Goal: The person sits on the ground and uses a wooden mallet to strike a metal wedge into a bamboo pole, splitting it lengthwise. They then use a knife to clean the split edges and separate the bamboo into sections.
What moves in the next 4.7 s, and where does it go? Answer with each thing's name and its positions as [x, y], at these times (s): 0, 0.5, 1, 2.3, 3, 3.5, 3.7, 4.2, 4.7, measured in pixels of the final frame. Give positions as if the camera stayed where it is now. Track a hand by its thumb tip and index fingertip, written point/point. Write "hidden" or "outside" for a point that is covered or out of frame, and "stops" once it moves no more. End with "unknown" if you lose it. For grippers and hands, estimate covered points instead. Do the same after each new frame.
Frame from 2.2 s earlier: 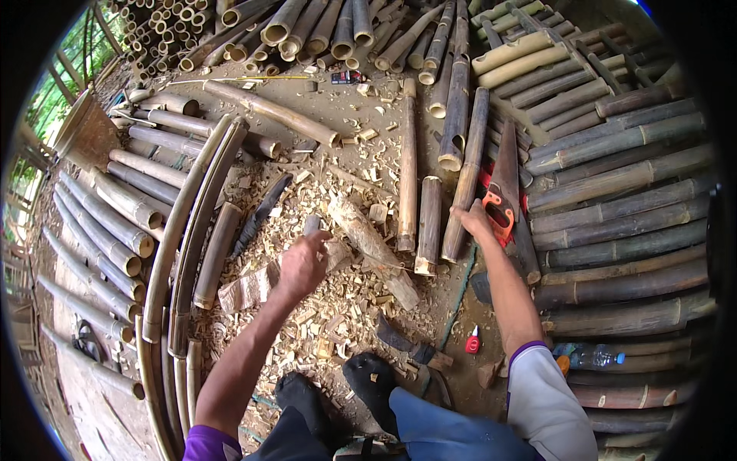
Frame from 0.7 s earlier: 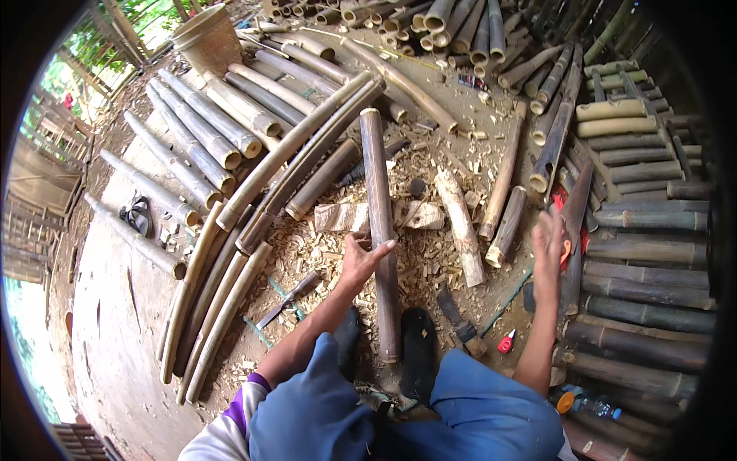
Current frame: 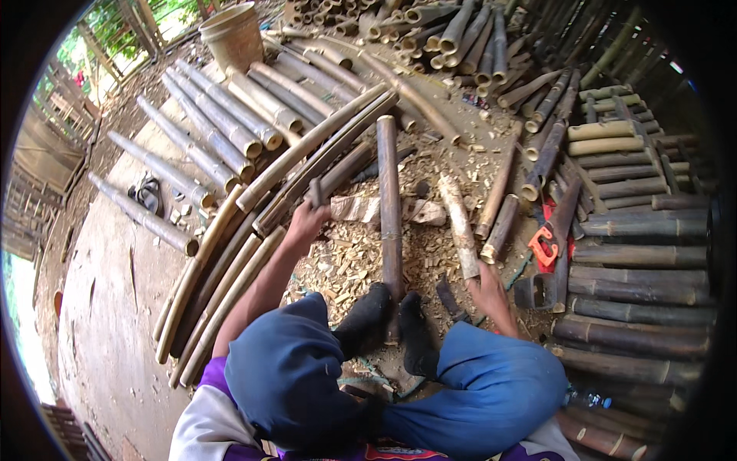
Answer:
pale wooden log mallet: [459, 227] [467, 230] [484, 196] [407, 151] [473, 81] [413, 145] [410, 114] [503, 163] [508, 192]
metal chisel wedge: [316, 201] [389, 166] [398, 179] [385, 182] [391, 183] [390, 183] [390, 183] [361, 165] [433, 192]
left hand: [328, 210]/[323, 207] [407, 162]/[407, 162] [432, 176]/[430, 185] [408, 175]/[404, 185] [413, 173]/[409, 183] [408, 172]/[404, 183] [408, 174]/[405, 184] [372, 147]/[372, 159] [460, 200]/[447, 210]
right hand: [469, 280]/[479, 261] [457, 241]/[473, 225] [476, 216]/[474, 201] [441, 167]/[425, 127] [449, 96]/[455, 57] [466, 155]/[435, 118] [452, 154]/[438, 111] [489, 201]/[495, 173] [494, 222]/[495, 206]

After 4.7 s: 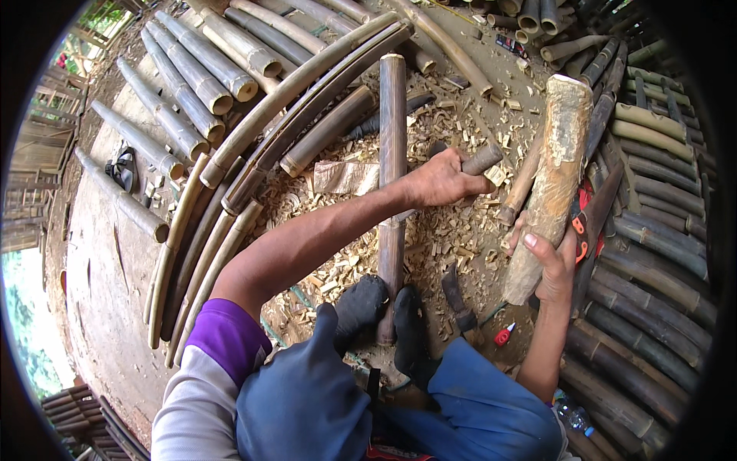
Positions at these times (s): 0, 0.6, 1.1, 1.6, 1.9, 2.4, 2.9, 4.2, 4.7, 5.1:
pale wooden log mallet: [554, 188] [550, 187] [554, 186] [589, 159] [495, 131] [494, 144] [521, 132] [601, 155] [536, 156] [496, 181]
metal chisel wedge: [453, 181] [450, 181] [447, 181] [442, 180] [433, 172] [429, 179] [450, 171] [431, 230] [433, 211] [434, 202]
left hand: [489, 189]/[469, 199] [490, 190]/[467, 200] [488, 193]/[465, 201] [478, 191]/[465, 197] [469, 181]/[455, 189] [462, 178]/[460, 188] [470, 167]/[464, 176] [465, 235]/[456, 245] [462, 218]/[454, 227] [470, 207]/[459, 218]
right hand: [531, 238]/[534, 205] [529, 236]/[529, 203] [531, 237]/[531, 203] [572, 212]/[577, 168] [521, 201]/[532, 133] [519, 200]/[537, 137] [529, 189]/[545, 135] [571, 211]/[589, 165] [524, 233]/[550, 159] [503, 246]/[526, 180]

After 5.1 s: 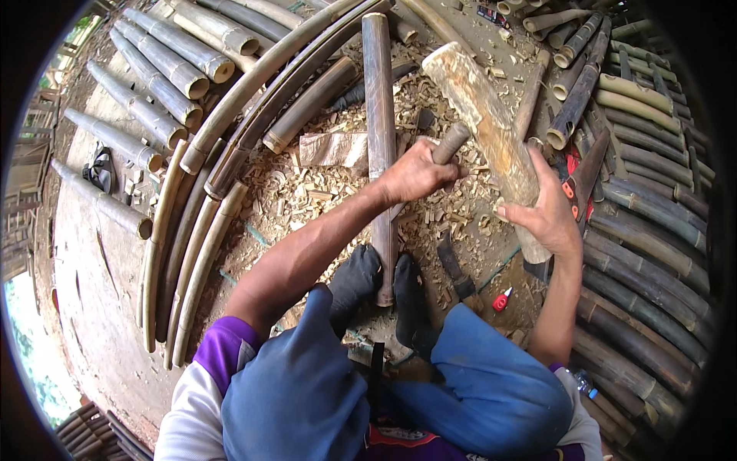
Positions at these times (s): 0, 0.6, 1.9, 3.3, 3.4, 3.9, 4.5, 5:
pale wooden log mallet: [492, 144] [534, 163] [618, 103] [360, 93] [371, 86] [410, 73] [398, 93] [364, 136]
metal chisel wedge: [428, 168] [303, 143] [372, 140] [370, 158] [362, 153] [339, 161] [327, 205] [373, 200]
left hand: [466, 171]/[455, 183] [278, 96]/[308, 102] [400, 113]/[400, 133] [394, 132]/[396, 146] [381, 131]/[382, 145] [354, 137]/[357, 158] [321, 169]/[334, 187] [401, 166]/[401, 195]
right hand: [502, 209]/[521, 144] [519, 205]/[535, 163] [598, 145]/[607, 82] [443, 145]/[405, 68] [448, 138]/[422, 62] [459, 156]/[458, 63] [459, 181]/[454, 87] [452, 171]/[411, 99]

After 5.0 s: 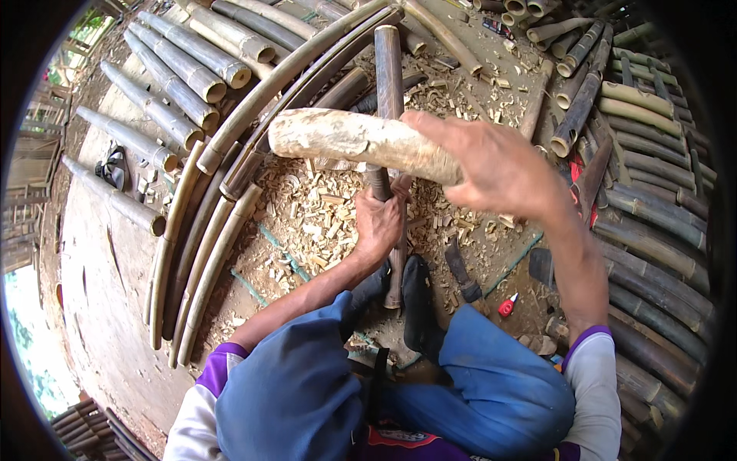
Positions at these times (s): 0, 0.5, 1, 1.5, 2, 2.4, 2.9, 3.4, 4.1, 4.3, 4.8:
dark bamboo pole: [394, 175] [394, 175] [394, 175] [394, 175] [394, 175] [394, 175] [395, 168] [393, 166] [389, 190] stops
pale wooden log mallet: [374, 142] [395, 137] [414, 130] [488, 164] [476, 171] stops
metal chisel wedge: [382, 202] [387, 200] [363, 199] [354, 207] [348, 198] [315, 200] [317, 219] stops
thin bamboo strip: hidden hidden hidden hidden [397, 221] [400, 225] [395, 204] [393, 208] [395, 208] [396, 221] [399, 232]
left hand: [409, 171]/[408, 200] [409, 174]/[408, 203] [382, 177]/[380, 190] [350, 174]/[345, 193] [347, 168]/[346, 187] [326, 204]/[323, 208] [400, 226]/[379, 227] [394, 230]/[380, 238] [402, 218]/[379, 221] [402, 223]/[386, 230] [393, 208]/[405, 220]
right hand: [457, 174]/[418, 108] [471, 175]/[436, 110] [472, 191]/[454, 117] [487, 189]/[509, 164] [394, 269]/[406, 269] [399, 275]/[415, 276] [388, 277]/[404, 270] [382, 283]/[384, 283] [385, 318]/[390, 312] [388, 333]/[393, 331] [392, 340]/[405, 337]

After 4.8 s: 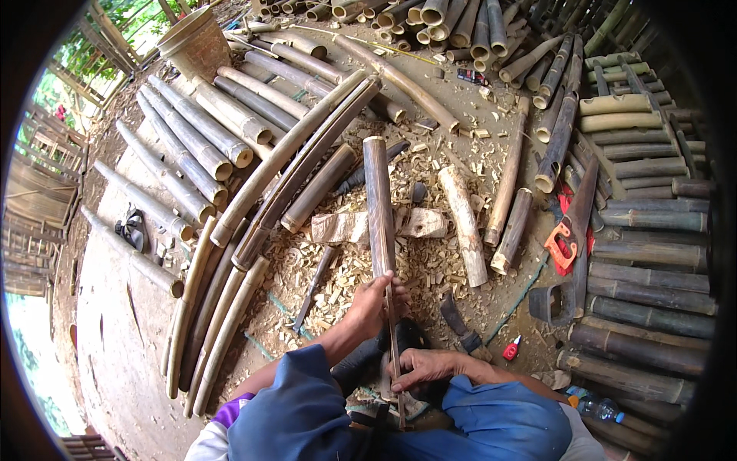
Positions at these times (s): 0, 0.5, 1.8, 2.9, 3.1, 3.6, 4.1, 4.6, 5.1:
dark bamboo pole: [382, 256] [380, 256] [384, 272] stops
pale wooden log mallet: [464, 226] [464, 226] [464, 226] [466, 215] [468, 216] [473, 224] [490, 222] [444, 228] [385, 161]
metal chisel wedge: [316, 287] [316, 287] [316, 287] [317, 271] [330, 292] [302, 264] [320, 255] [332, 266] [359, 269]
thin bamboo strip: [389, 294] [387, 293] [419, 178] [271, 90] stops
left hand: [386, 272]/[399, 282] [383, 267]/[390, 282] [447, 277]/[441, 238] [323, 269]/[315, 260] [328, 256]/[310, 244] [310, 260]/[308, 253] [315, 238]/[316, 234] [341, 244]/[352, 243] [387, 253]/[387, 255]
right hand: [391, 390]/[404, 388] [390, 398]/[395, 393] [412, 366]/[422, 352] [468, 248]/[482, 226] [463, 244]/[483, 214] [470, 239]/[488, 211] [490, 258]/[489, 217] [445, 283]/[454, 213] [420, 270]/[408, 165]

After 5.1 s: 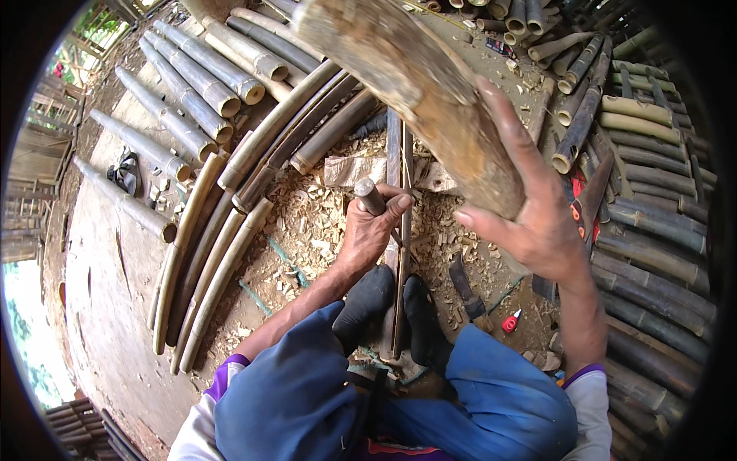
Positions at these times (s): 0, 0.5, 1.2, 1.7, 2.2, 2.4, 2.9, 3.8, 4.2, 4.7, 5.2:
pale wooden log mallet: [432, 98] [367, 169] [378, 191] [636, 342] [624, 391] [645, 291] [608, 217] [459, 210] [535, 210] [543, 224] [543, 224]
metal chisel wedge: [380, 213] [382, 219] [396, 316] [398, 264] [380, 169] [425, 173] [453, 211] [425, 275] [337, 193] [318, 219] [312, 234]
curved knife with wooden handle: [469, 295] [469, 295] [469, 295] [469, 295] [469, 295] [469, 295] [469, 295] [469, 295] [469, 295] [470, 291] [457, 238]
left hand: [410, 200]/[407, 204] [413, 214]/[413, 209] [417, 308]/[405, 307] [429, 262]/[422, 259] [380, 109]/[383, 134] [463, 156]/[443, 176] [489, 221]/[470, 226] [427, 286]/[446, 278] [348, 202]/[342, 186] [367, 217]/[357, 208] [404, 256]/[391, 246]
right hand: [458, 217]/[469, 100] [438, 208]/[376, 132] [436, 230]/[382, 157] [695, 336]/[705, 300] unknown

